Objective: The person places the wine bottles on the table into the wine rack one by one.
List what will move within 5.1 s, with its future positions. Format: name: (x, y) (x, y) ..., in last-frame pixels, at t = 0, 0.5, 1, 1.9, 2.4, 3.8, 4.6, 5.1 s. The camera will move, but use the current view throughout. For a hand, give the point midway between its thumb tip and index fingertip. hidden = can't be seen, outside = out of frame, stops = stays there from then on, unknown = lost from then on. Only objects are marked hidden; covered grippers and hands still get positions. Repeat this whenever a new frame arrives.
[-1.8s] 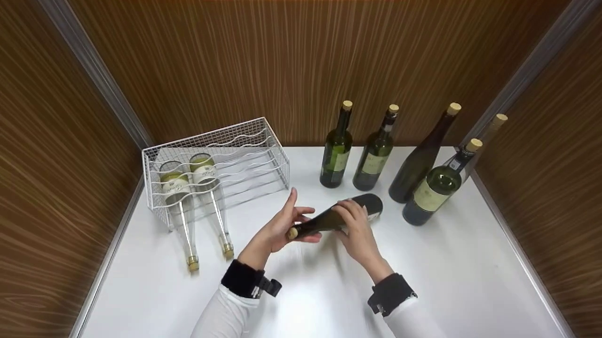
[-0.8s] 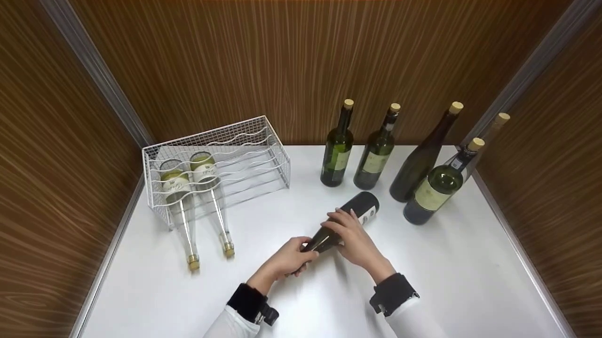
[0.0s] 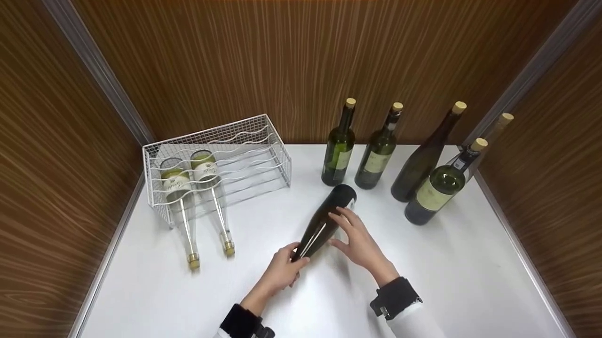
slender dark wine bottle with white label: (325, 220) (309, 218) (290, 219) (251, 211) (245, 204) (238, 184) stops
left hand: (312, 247) (298, 248) (280, 252) (250, 248) (251, 241) (256, 210) stops
right hand: (335, 225) (332, 217) (321, 216) (299, 220) (291, 222) unknown

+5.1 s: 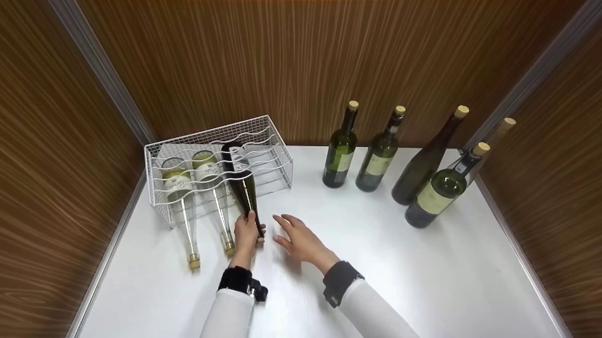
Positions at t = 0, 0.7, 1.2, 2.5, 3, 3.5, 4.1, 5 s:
left hand: (258, 209) (257, 211) (258, 212) (260, 211) (274, 209) (295, 212) (318, 215) (340, 217)
right hand: (280, 223) (275, 224) (275, 225) (303, 222) (326, 221) (350, 220) (382, 220) (439, 216)

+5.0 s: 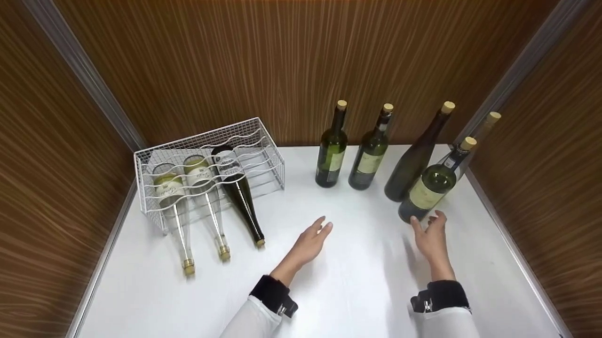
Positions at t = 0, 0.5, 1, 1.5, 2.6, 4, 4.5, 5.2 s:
green wine bottle with pale label and black neck foil: (433, 185) (433, 185) (434, 185) (429, 186) (387, 201) (370, 220) (370, 221) (357, 217)
left hand: (333, 216) (349, 216) (357, 216) (357, 206) (351, 194) (348, 239) (350, 244) (341, 244)
right hand: (431, 211) (441, 193) (443, 180) (438, 181) (394, 200) (364, 225) (366, 220) (380, 211)

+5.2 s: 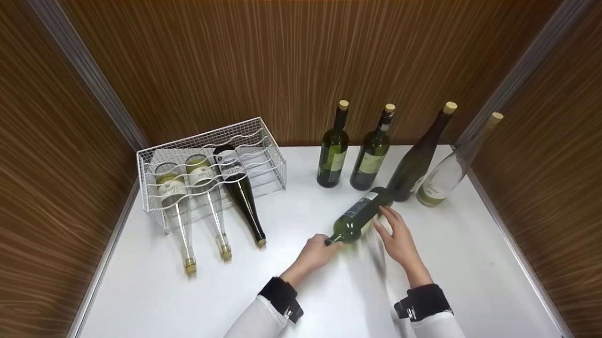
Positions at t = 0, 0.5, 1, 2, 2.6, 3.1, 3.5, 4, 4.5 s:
green wine bottle with pale label and black neck foil: (358, 217) (347, 219) (325, 218) (281, 217) (265, 213) (263, 205) (267, 199) (268, 191) (265, 186)
left hand: (342, 244) (331, 248) (313, 251) (277, 253) (266, 250) (270, 240) (278, 232) (283, 222) (282, 212)
right hand: (382, 211) (379, 211) (369, 210) (336, 211) (320, 214) unknown

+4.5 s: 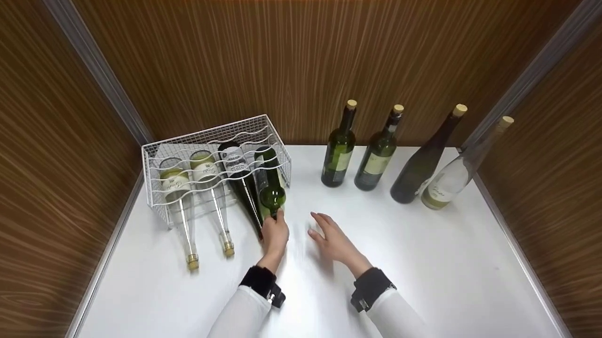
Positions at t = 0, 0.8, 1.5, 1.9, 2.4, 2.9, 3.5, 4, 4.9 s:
left hand: (286, 210) (282, 202) (287, 203) (290, 202) (296, 206) (292, 205) (293, 207) (291, 204) (289, 198)

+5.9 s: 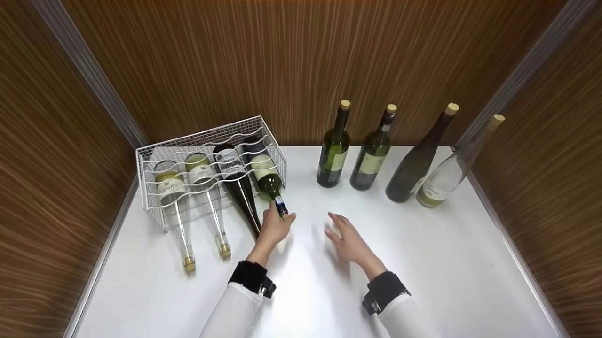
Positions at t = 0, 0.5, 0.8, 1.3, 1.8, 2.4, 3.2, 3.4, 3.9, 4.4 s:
green wine bottle with green and dark label: (334, 150) (334, 150) (334, 150) (334, 150) (334, 150) (334, 150) (333, 153) (333, 154) (334, 158) (329, 169)
left hand: (290, 203) (307, 209) (318, 208) (325, 195) (323, 185) (317, 182) (317, 176) (316, 176) stops
right hand: (332, 218) (353, 214) (359, 209) (357, 192) (354, 162) (350, 136) (343, 138) (342, 139) (341, 144) (333, 163)

